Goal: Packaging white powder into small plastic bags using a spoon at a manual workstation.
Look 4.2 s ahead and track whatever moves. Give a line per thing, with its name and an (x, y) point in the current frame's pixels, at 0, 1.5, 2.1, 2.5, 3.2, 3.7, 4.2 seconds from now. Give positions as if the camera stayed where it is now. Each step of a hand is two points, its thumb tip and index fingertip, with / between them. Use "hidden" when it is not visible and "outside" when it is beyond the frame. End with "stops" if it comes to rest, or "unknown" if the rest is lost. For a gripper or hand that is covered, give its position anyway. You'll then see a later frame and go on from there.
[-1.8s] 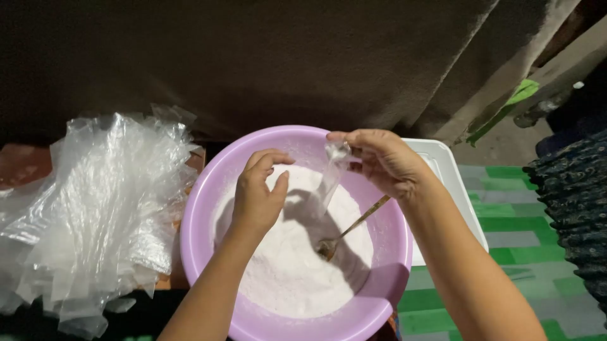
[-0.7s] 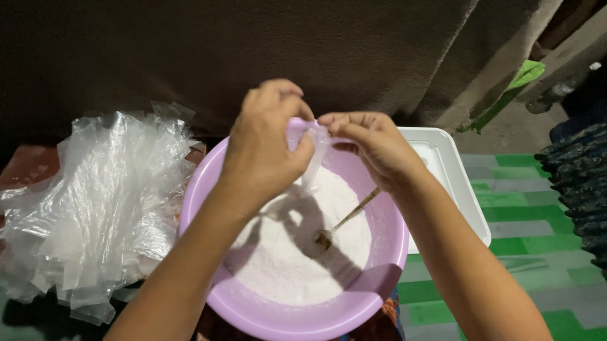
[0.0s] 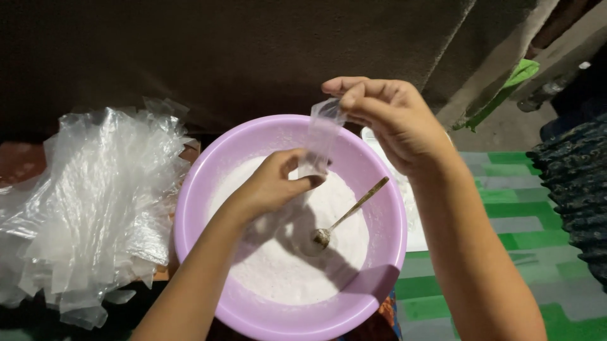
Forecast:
small clear plastic bag: (321, 140) (329, 197) (302, 155) (302, 160) (306, 166) (434, 176) hidden
left hand: (326, 179)/(324, 175) (319, 178)/(329, 172) (291, 166)/(295, 151) (302, 170)/(304, 162) (306, 184)/(302, 165) (282, 184)/(290, 192) (202, 152)/(200, 127)
right hand: (341, 103)/(345, 106) (307, 191)/(309, 195) (313, 160)/(314, 149) (311, 165)/(313, 166) (313, 162)/(312, 157) (451, 169)/(447, 162) (373, 207)/(377, 209)

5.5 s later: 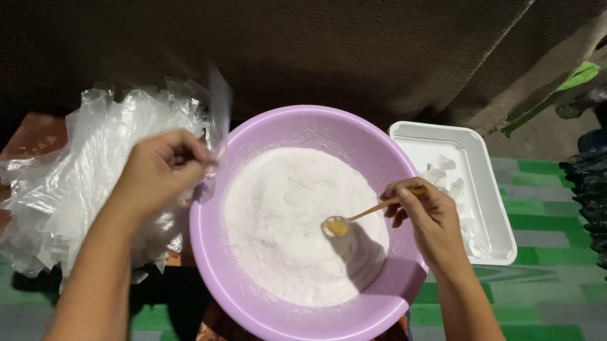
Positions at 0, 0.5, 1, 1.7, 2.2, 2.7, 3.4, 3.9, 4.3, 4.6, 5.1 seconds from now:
long gold spoon: (370, 210) (390, 196) (380, 192) (406, 184) (443, 158) (443, 161) (436, 168) (416, 163) (386, 160) (355, 135) (385, 132)
small clear plastic bag: (215, 133) (250, 171) (263, 177) (304, 166) (311, 172) (315, 174) (315, 175) (307, 173) (307, 173) (298, 174) (300, 186)
left hand: (206, 168)/(208, 164) (261, 213)/(248, 162) (258, 174)/(252, 161) (288, 168)/(292, 169) (279, 158)/(296, 173) (300, 171)/(306, 171) (314, 175)/(297, 173) (315, 176)/(303, 169) (319, 183)/(314, 160) (322, 184)/(310, 157) (307, 173)/(300, 173)
right hand: (401, 188)/(386, 198) (426, 171)/(413, 176) (402, 167)/(393, 172) (449, 161)/(439, 166) (498, 137)/(488, 142) (498, 142)/(487, 146) (495, 146)/(485, 150) (474, 137)/(463, 147) (430, 133)/(417, 133) (381, 125)/(369, 133) (418, 112)/(407, 97)

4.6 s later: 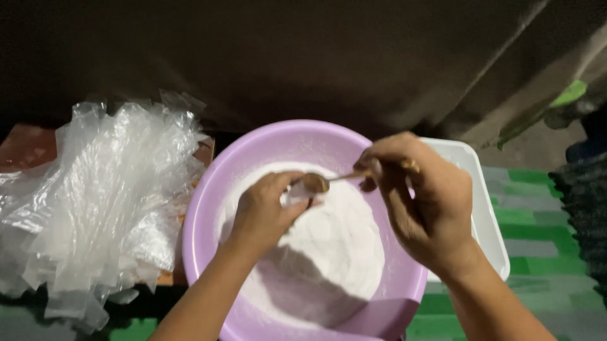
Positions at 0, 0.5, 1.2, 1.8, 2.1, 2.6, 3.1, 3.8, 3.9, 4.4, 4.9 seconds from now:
long gold spoon: (351, 176) (380, 169) (337, 245) stops
small clear plastic bag: (294, 195) (296, 207) (328, 160) (325, 201) (329, 207) (321, 220) (323, 206) (323, 197) (323, 193) (324, 198) (360, 197)
left hand: (317, 206)/(307, 178) (303, 194)/(296, 194) (340, 199)/(348, 181) (318, 215)/(315, 220) (299, 193)/(300, 194) (330, 218)/(332, 214) (319, 210)/(324, 204) (323, 199)/(321, 195) (326, 194)/(324, 195) (325, 209)/(324, 188) (341, 217)/(342, 178)
right hand: (375, 161)/(364, 168) (410, 147)/(400, 132) (339, 143)/(346, 148) (341, 205)/(330, 184) (368, 219)/(361, 226) (325, 203)/(325, 209) (346, 181)/(348, 174) (331, 195)/(330, 193) (329, 195)/(327, 193) (330, 190)/(331, 187) (397, 181)/(397, 182)

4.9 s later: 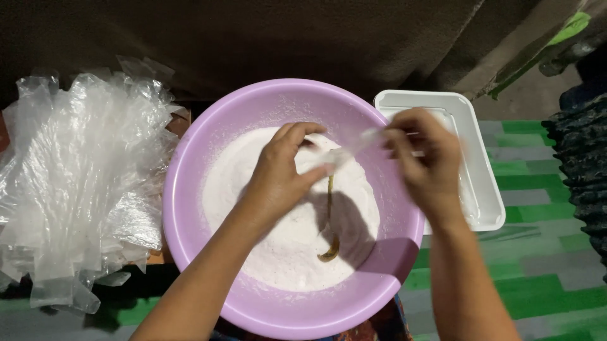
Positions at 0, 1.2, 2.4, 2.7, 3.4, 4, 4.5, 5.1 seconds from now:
long gold spoon: (329, 206) (325, 201) (331, 168) (338, 165) (345, 163) (340, 150) (420, 119) (416, 116)
small clear plastic bag: hidden hidden (255, 110) (255, 110) (238, 113) (270, 147) (283, 156) (293, 162)
left hand: (330, 176)/(327, 133) (103, 184)/(108, 188) (191, 146)/(200, 134) (272, 162)/(267, 130) (198, 122)/(190, 118) (279, 151)/(282, 110) (289, 161)/(291, 128) (291, 154)/(301, 137)
right hand: (388, 128)/(387, 129) (324, 151)/(331, 153) (345, 111)/(341, 116) (346, 115)/(344, 121) (349, 109)/(345, 121) (377, 96)/(369, 105) (489, 76)/(479, 86) (475, 74)/(464, 84)

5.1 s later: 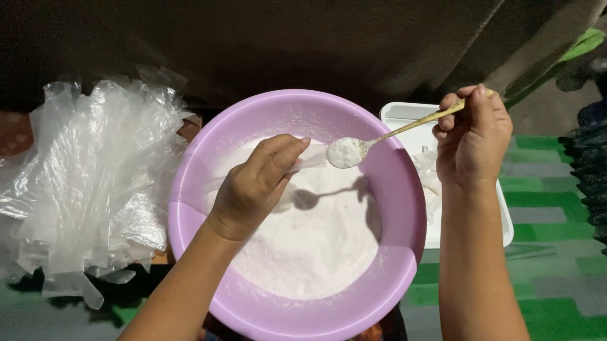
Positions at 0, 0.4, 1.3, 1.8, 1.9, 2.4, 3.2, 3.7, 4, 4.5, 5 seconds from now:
long gold spoon: (413, 125) (412, 123) (409, 131) (411, 142) (409, 140) (402, 137) (400, 132) (404, 134) (403, 135) (406, 134) (384, 125)
small clear plastic bag: (292, 166) (281, 168) (286, 188) (288, 191) (288, 191) (280, 199) (279, 202) (277, 199) stops
left hand: (292, 158)/(301, 142) (297, 171)/(284, 119) (304, 199)/(306, 146) (302, 200)/(308, 146) (303, 201)/(309, 147) (291, 192)/(287, 168) (299, 190)/(304, 149) (294, 175)/(294, 138) (297, 176)/(292, 138) stops
right hand: (478, 86)/(467, 96) (486, 84)/(474, 93) (484, 78)/(473, 89) (481, 89)/(471, 99) (481, 87)/(468, 98) (474, 87)/(463, 97) (474, 84)/(461, 95) (474, 88)/(462, 98) (472, 89)/(458, 99) (475, 89)/(464, 98) (452, 74)/(438, 85)

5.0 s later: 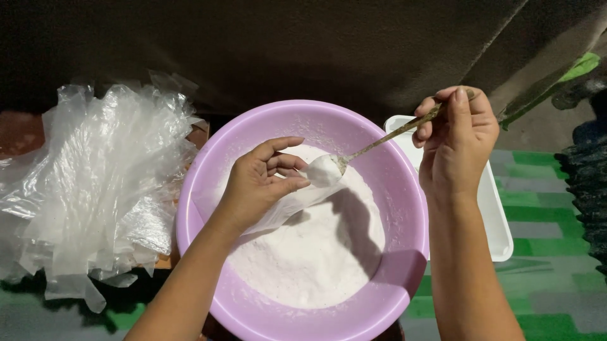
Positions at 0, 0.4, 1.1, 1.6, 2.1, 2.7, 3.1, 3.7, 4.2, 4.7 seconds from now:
long gold spoon: (391, 135) (369, 149) (402, 168) (408, 172) (430, 192) (432, 187) (436, 193) (411, 184) (412, 183) (391, 183)
small clear plastic bag: (283, 204) (281, 201) (265, 203) (297, 197) (303, 190) (306, 183) (306, 182) (305, 186) (306, 185) (293, 188)
left hand: (307, 183)/(302, 142) (302, 173)/(296, 138) (271, 163)/(278, 132) (308, 183)/(328, 151) (308, 185)/(319, 154) (312, 177)/(322, 153) (316, 182)/(319, 150) (313, 184)/(322, 153) (312, 184)/(319, 151) (316, 198)/(327, 187)
right hand: (459, 89)/(444, 99) (430, 122)/(413, 121) (462, 141)/(446, 146) (476, 141)/(459, 145) (532, 173)/(507, 179) (537, 171)/(511, 177) (544, 177)/(515, 187) (507, 165)/(482, 177) (505, 170)/(493, 174) (474, 175)/(456, 168)

